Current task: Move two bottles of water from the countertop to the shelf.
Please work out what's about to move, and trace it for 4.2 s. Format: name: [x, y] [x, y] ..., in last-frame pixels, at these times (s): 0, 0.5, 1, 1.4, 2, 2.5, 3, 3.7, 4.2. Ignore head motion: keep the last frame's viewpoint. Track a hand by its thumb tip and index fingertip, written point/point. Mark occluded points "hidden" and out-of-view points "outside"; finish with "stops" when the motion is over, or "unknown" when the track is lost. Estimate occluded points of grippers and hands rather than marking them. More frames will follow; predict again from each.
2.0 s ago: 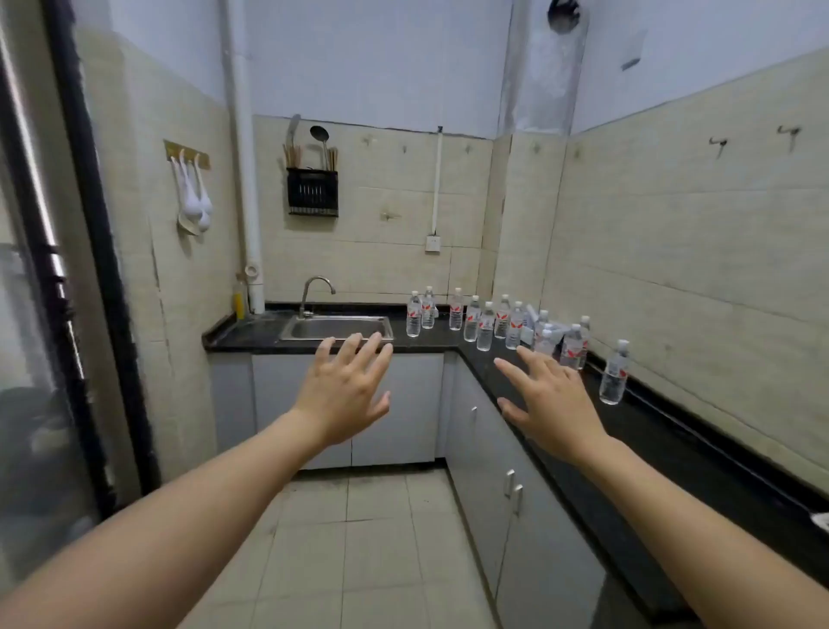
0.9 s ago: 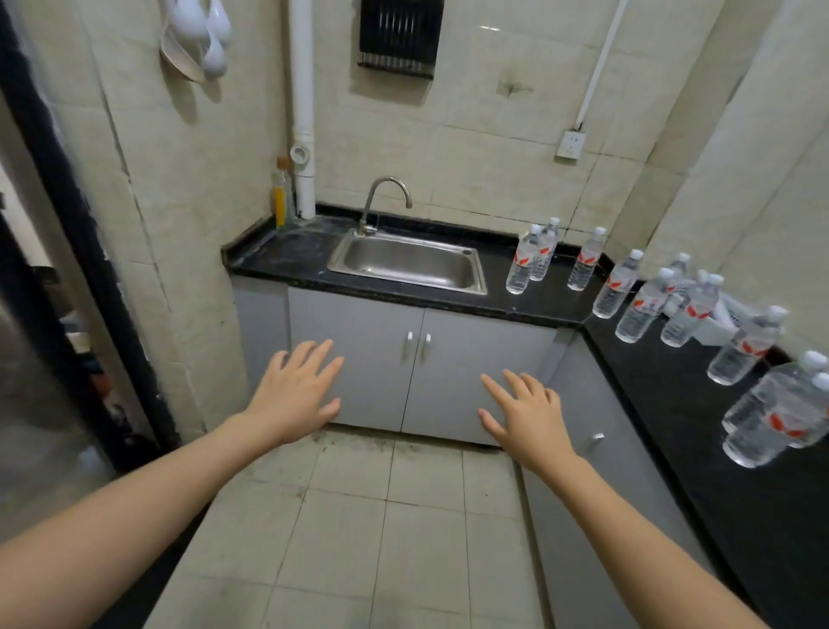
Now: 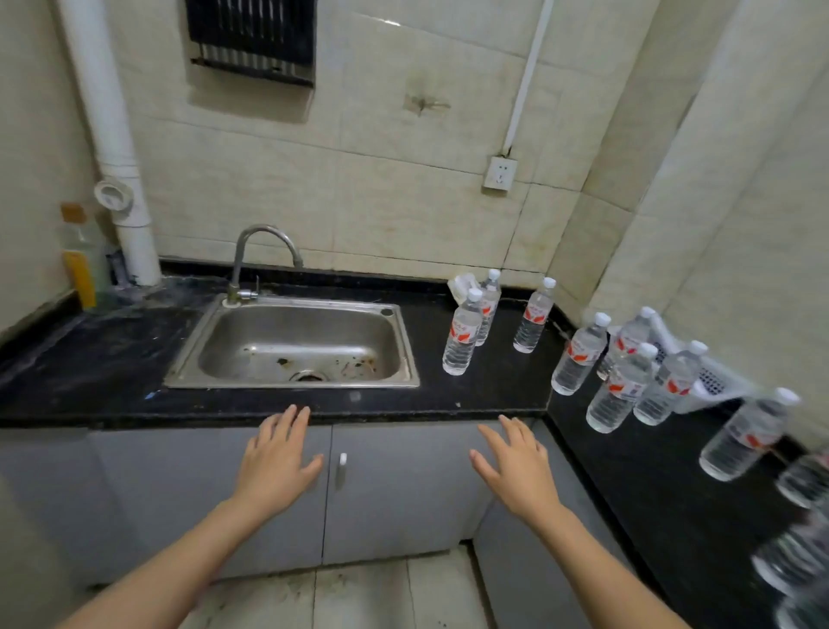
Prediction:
clear water bottle with red and white label: [462, 333] [462, 333] [462, 333] [462, 325] [446, 326] [455, 325] [497, 350] [732, 613] outside
clear water bottle with red and white label: [484, 307] [484, 307] [484, 307] [484, 307] [481, 306] [494, 329] [542, 389] outside outside
left hand: [322, 448]/[304, 400] [417, 397]/[404, 369] [474, 349]/[447, 322] [476, 332]/[464, 318] [460, 326]/[443, 318] [469, 331]/[455, 316] [508, 358]/[499, 341] outside/[757, 600] outside
right hand: [470, 446]/[479, 419] [510, 425]/[523, 414] [502, 355]/[508, 350] [489, 331]/[495, 327] [466, 306]/[493, 300] [478, 331]/[500, 323] [524, 384]/[552, 385] outside unknown

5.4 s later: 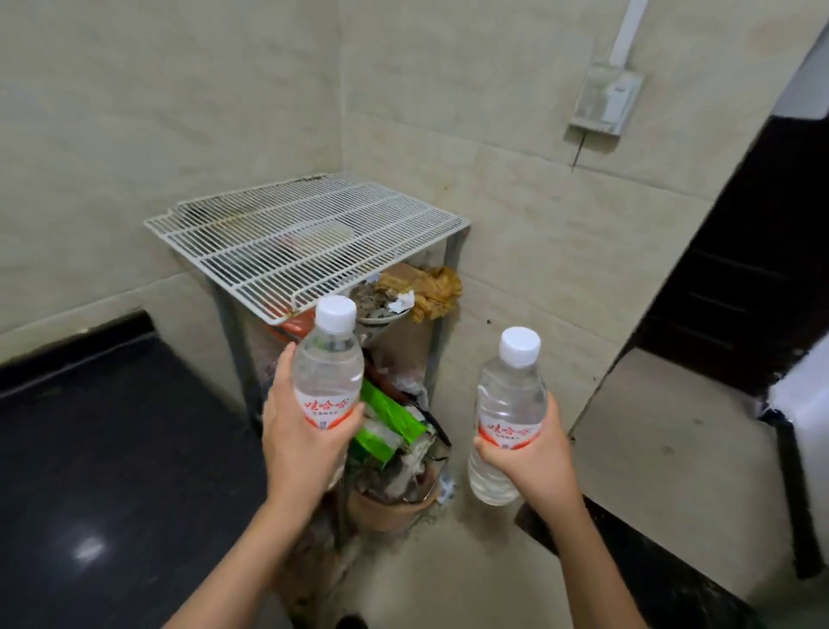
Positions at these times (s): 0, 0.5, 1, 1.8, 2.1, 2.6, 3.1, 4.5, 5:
clear water bottle with red and white label: [326, 389] [200, 239] [209, 149] [244, 134] [269, 129] [323, 131] [320, 133] hidden hidden
clear water bottle with red and white label: [506, 419] [412, 192] [359, 136] [342, 129] [345, 132] [349, 128] [349, 128] hidden hidden
left hand: [366, 409]/[294, 338] [235, 255]/[154, 192] [237, 165]/[160, 94] [266, 141]/[211, 91] [289, 135]/[242, 91] [342, 129]/[297, 103] [337, 135]/[296, 110] [170, 458]/[123, 464] outside
right hand: [469, 440]/[511, 386] [387, 222]/[416, 169] [346, 157]/[356, 114] [330, 137]/[340, 116] [337, 144]/[346, 118] [360, 169]/[368, 160] [366, 188]/[370, 185] [255, 344]/[216, 341] outside

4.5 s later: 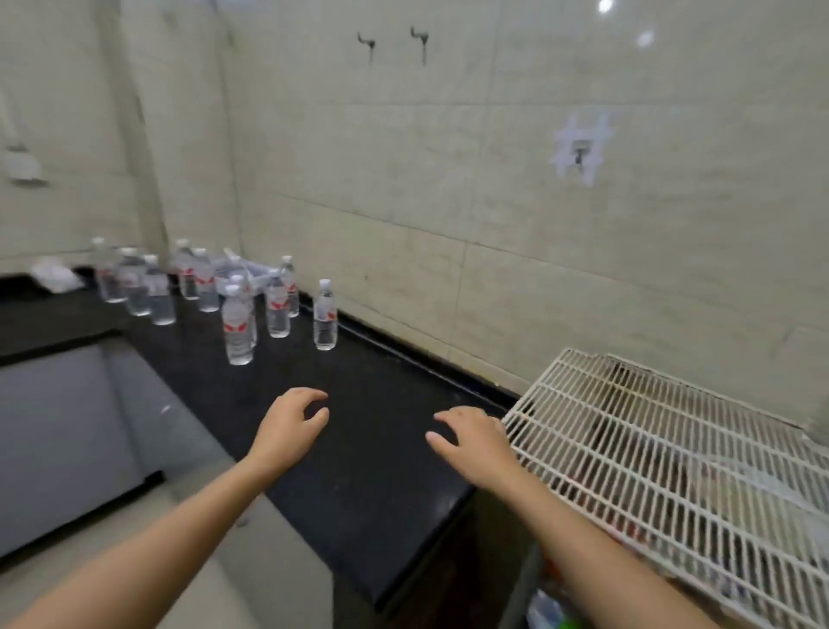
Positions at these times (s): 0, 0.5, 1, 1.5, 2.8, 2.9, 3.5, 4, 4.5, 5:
left hand: [323, 409]/[325, 394] outside outside outside [29, 296]/[28, 308] [32, 289]/[31, 298] [84, 278]/[78, 276] [113, 276]/[97, 261] [120, 272]/[109, 258] [103, 279]/[95, 263]
right hand: [426, 429]/[432, 410] [79, 589]/[97, 547] outside outside [82, 305]/[98, 299] [85, 301]/[100, 295] [117, 279]/[140, 268] [128, 281]/[160, 271] [136, 275]/[166, 263] [117, 280]/[149, 266]

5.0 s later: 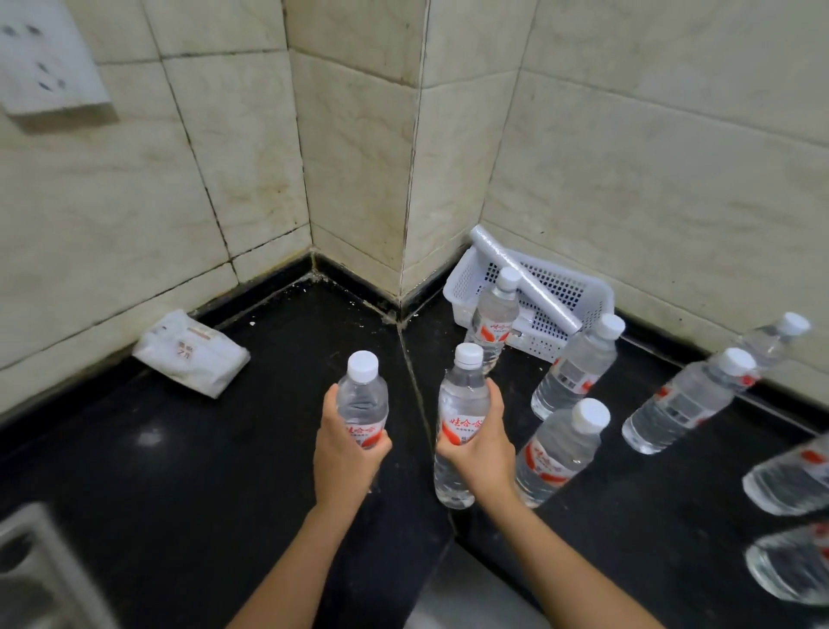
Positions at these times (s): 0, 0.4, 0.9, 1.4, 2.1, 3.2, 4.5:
clear water bottle with red and white label: [361, 418] [384, 604] outside outside hidden hidden hidden
clear water bottle with red and white label: [461, 425] [506, 614] outside hidden hidden hidden hidden
left hand: [391, 439]/[342, 382] [423, 627]/[352, 544] outside outside unknown
right hand: [433, 441]/[482, 379] outside/[511, 522] outside unknown

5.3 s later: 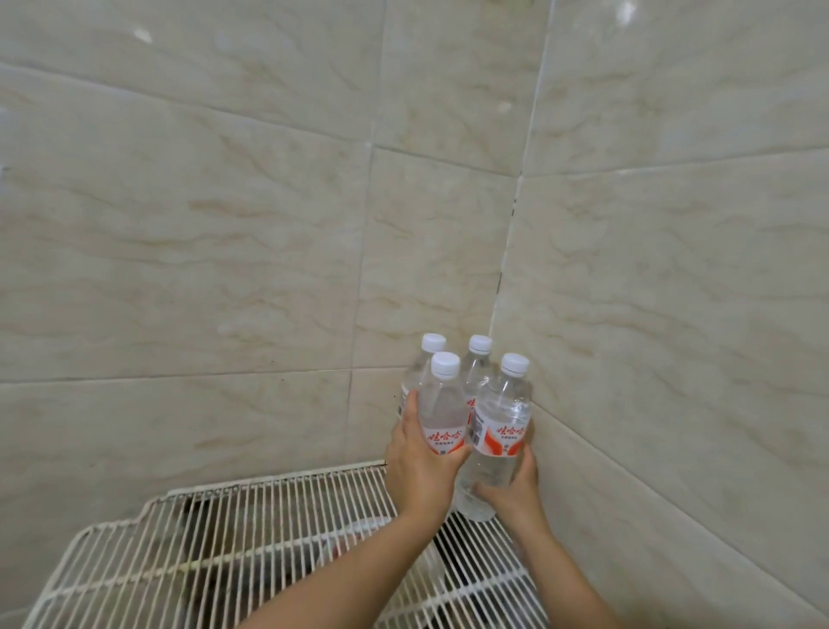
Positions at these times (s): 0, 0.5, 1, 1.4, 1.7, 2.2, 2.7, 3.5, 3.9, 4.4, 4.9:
clear water bottle with red and white label: [442, 431] [449, 435] [437, 452] stops
left hand: [476, 441]/[407, 385] [472, 455]/[399, 396] outside unknown
right hand: [462, 485]/[496, 433] [465, 482]/[492, 454] outside/[263, 571] unknown

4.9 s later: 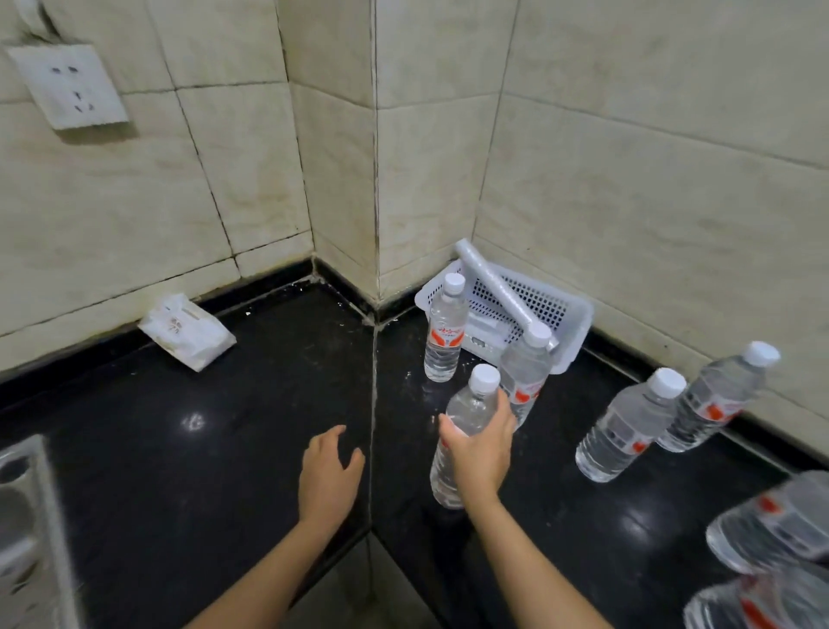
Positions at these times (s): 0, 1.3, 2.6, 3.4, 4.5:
clear water bottle with red and white label: [464, 437] [507, 520] hidden hidden hidden
clear water bottle with red and white label: [446, 328] [435, 408] hidden hidden hidden
left hand: [354, 447]/[340, 423] [464, 406]/[454, 375] unknown
right hand: [440, 415]/[494, 384] [498, 503]/[544, 475] unknown

